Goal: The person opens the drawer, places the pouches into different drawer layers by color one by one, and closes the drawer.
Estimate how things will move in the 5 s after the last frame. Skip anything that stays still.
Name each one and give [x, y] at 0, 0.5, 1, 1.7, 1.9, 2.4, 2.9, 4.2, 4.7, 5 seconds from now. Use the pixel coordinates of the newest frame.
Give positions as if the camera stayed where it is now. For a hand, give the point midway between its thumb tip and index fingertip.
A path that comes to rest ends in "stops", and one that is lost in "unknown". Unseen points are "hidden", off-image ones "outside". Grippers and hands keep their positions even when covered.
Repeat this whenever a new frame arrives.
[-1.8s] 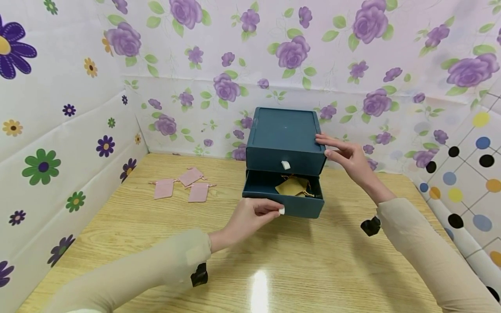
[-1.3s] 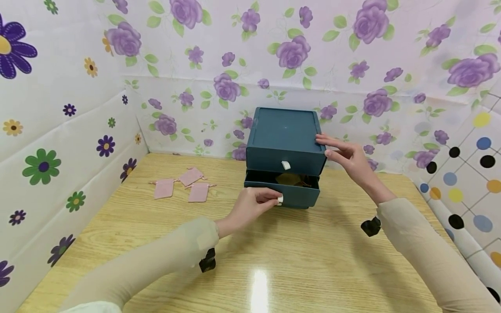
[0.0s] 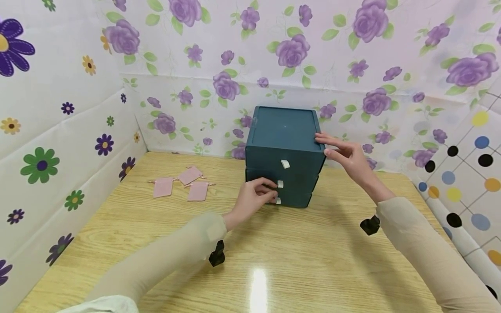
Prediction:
teal drawer with white tab: [279, 200] [279, 200] [279, 200] [279, 199] [279, 199] [279, 199] [278, 205] [278, 220] stops
left hand: [274, 190] [273, 200] [277, 201] [275, 202] [275, 200] [274, 202] [273, 214] [272, 240] [273, 245] [273, 247]

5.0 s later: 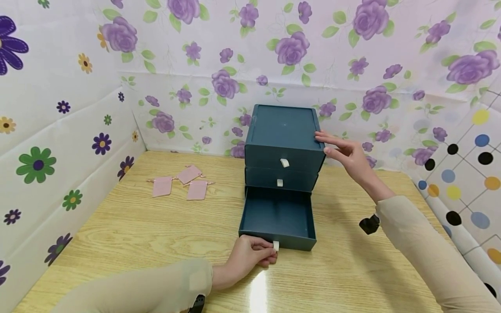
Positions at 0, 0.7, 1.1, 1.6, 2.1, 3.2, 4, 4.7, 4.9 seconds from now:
left hand: [273, 246] [272, 252] [272, 254] [272, 254] [272, 251] [272, 258] [266, 261] [244, 198] [231, 181]

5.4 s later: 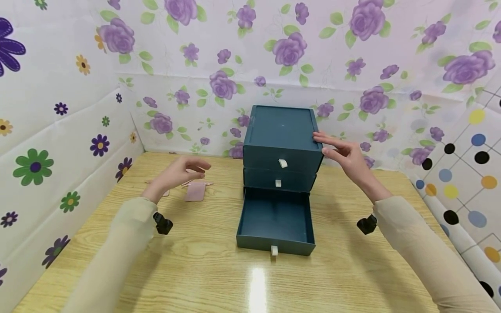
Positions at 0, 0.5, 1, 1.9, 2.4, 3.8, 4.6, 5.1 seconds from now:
pink drawstring pouch: [196, 191] [196, 191] [196, 192] [197, 192] [199, 191] [233, 194] [268, 204] [281, 204]
left hand: [206, 170] [200, 181] [200, 188] [198, 189] [201, 188] [234, 193] [268, 201] [280, 200]

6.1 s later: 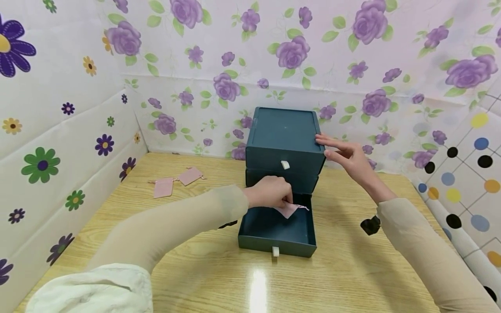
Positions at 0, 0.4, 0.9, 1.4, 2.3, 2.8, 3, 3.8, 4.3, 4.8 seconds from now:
pink drawstring pouch: [287, 210] [287, 211] [291, 212] [294, 215] [284, 221] stops
left hand: [286, 204] [287, 205] [290, 207] [293, 211] [296, 210] [290, 211] [282, 209] [224, 177] [196, 164] [179, 168]

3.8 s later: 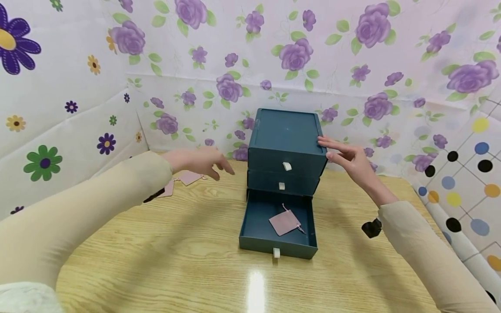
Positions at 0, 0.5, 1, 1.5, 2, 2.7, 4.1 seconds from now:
pink drawstring pouch: [167, 190] [167, 190] [167, 190] [167, 190] [167, 188] [168, 189] [174, 178]
left hand: [226, 177] [198, 164] [180, 168] [171, 176] [167, 185] [166, 189] [172, 179]

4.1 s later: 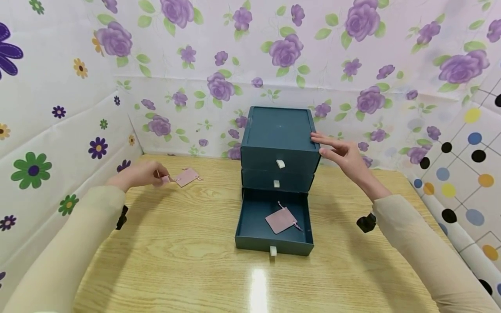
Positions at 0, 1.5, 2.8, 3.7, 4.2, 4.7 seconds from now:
pink drawstring pouch: [163, 181] [217, 184] [267, 203] [287, 204] [290, 206] [294, 212]
left hand: [166, 181] [223, 184] [275, 203] [292, 204] stops

